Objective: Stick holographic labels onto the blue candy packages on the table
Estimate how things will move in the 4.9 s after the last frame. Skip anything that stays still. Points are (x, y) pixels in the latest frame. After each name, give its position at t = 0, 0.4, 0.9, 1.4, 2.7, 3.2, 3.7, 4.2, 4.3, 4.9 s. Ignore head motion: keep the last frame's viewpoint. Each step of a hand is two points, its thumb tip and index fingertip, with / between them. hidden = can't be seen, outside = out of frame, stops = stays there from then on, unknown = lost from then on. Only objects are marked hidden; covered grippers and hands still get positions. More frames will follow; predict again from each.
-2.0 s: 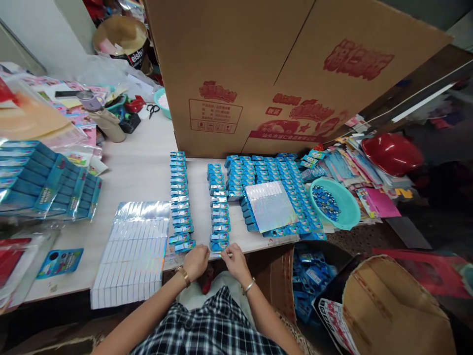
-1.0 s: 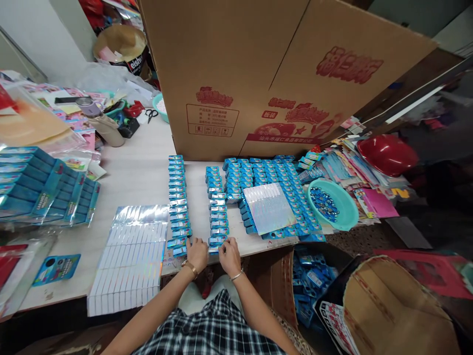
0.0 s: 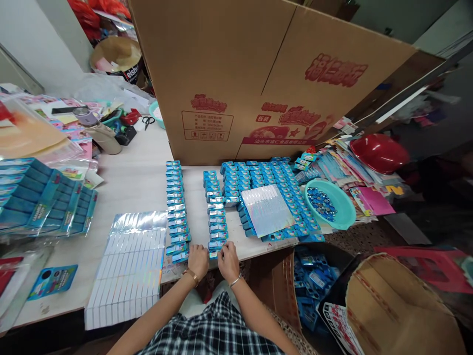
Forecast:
holographic label sheet: (268, 210) (268, 210) (268, 210) (270, 209) (289, 234) (284, 237) (276, 221) (264, 207) stops
holographic label strip: (214, 254) (215, 254) (218, 254) (224, 252) hidden hidden hidden hidden hidden hidden
holographic label strip: hidden hidden hidden hidden hidden hidden (326, 193) (288, 195) (279, 197) (226, 197)
right hand: (222, 252)/(219, 254) (225, 252)/(221, 248) (225, 253)/(224, 248) (258, 222)/(256, 219) (312, 197)/(304, 195) (321, 207)/(316, 199) (334, 191)/(328, 192) (290, 188)/(290, 195) (280, 188)/(280, 194) (231, 191)/(233, 197)

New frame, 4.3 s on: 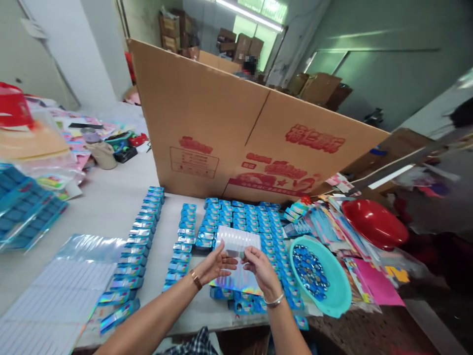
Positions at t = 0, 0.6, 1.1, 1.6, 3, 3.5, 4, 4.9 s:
holographic label sheet: (239, 260) (239, 260) (239, 260) (239, 260) (236, 257) (239, 251) (233, 253) (210, 277)
holographic label strip: (241, 260) (189, 244) (180, 229) (181, 227) hidden hidden hidden hidden
left hand: (223, 240)/(235, 256) (183, 239)/(183, 248) (175, 220)/(177, 225) (174, 220)/(176, 225) (213, 250)/(210, 245) (225, 257)/(219, 245) (191, 271)/(200, 235) (147, 282)/(155, 253)
right hand: (244, 249)/(245, 256) (195, 237)/(198, 244) (189, 222)/(188, 225) (189, 222)/(187, 225) (260, 254)/(266, 258) (260, 253)/(263, 258) (275, 268)/(269, 248) (267, 295)/(266, 286)

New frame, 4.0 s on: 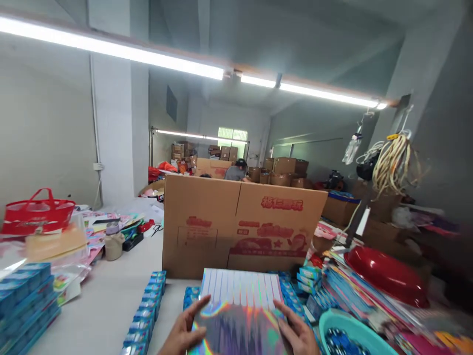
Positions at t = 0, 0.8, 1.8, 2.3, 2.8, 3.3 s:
holographic label sheet: (240, 314) (220, 317) outside outside outside outside
left hand: (205, 329)/(210, 299) (179, 316)/(181, 298) (161, 321)/(165, 325) outside outside (205, 329)/(210, 335)
right hand: (277, 318)/(272, 304) (262, 320)/(264, 320) unknown

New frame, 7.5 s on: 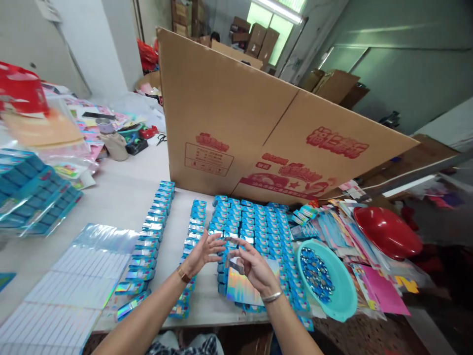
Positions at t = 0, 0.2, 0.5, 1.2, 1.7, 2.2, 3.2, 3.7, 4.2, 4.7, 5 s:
holographic label strip: (232, 252) (206, 243) (197, 231) (192, 209) (193, 201) (195, 199) (196, 202) stops
left hand: (208, 230)/(222, 235) (201, 233)/(209, 232) (200, 241)/(202, 228) (179, 206)/(187, 211) (190, 198)/(192, 202) (192, 197)/(193, 199) (192, 200)/(194, 203) (192, 201)/(194, 203) (180, 195)/(186, 200) (190, 201)/(191, 206) (189, 203)/(190, 206)
right hand: (240, 249)/(234, 241) (211, 240)/(213, 229) (199, 226)/(204, 216) (197, 203)/(205, 198) (196, 198)/(204, 194) (200, 197)/(207, 192) (202, 201)/(207, 194) (202, 201)/(207, 193) (201, 193)/(201, 193) (197, 201)/(199, 207) (199, 202)/(199, 207)

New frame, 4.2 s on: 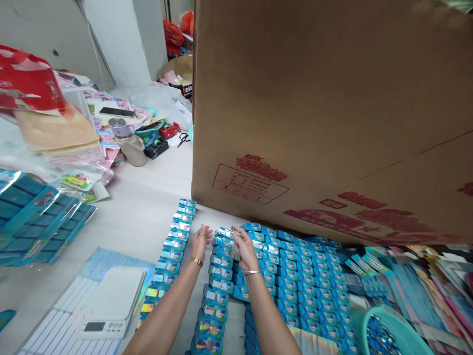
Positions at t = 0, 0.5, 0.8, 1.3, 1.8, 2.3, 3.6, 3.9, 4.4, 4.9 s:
left hand: (203, 224)/(209, 228) (217, 241)/(217, 244) (214, 237)/(215, 239) (212, 236)/(214, 238) (217, 238)/(219, 240) (219, 239)/(217, 240) (211, 259)/(208, 253) (214, 252)/(219, 259) (218, 250)/(217, 247) (216, 246)/(217, 240)
right hand: (233, 232)/(232, 228) (228, 245)/(228, 250) (228, 238)/(227, 244) (227, 238)/(226, 243) (231, 241)/(231, 238) (231, 240)/(237, 240) (234, 237)/(232, 245) (234, 238)/(231, 245) (228, 246)/(235, 237) (233, 250)/(236, 232)

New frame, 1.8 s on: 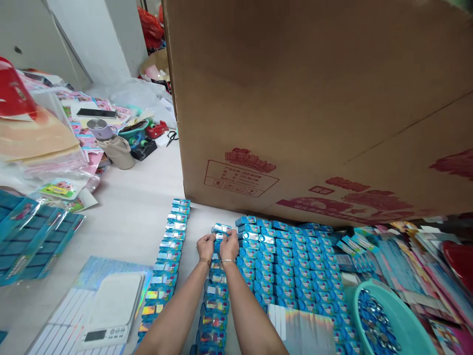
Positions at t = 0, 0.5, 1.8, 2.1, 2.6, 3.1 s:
left hand: (214, 235)/(216, 236) (216, 235)/(214, 236) (209, 256)/(206, 250) (211, 248)/(217, 255) (215, 246)/(214, 243) (213, 243)/(213, 236)

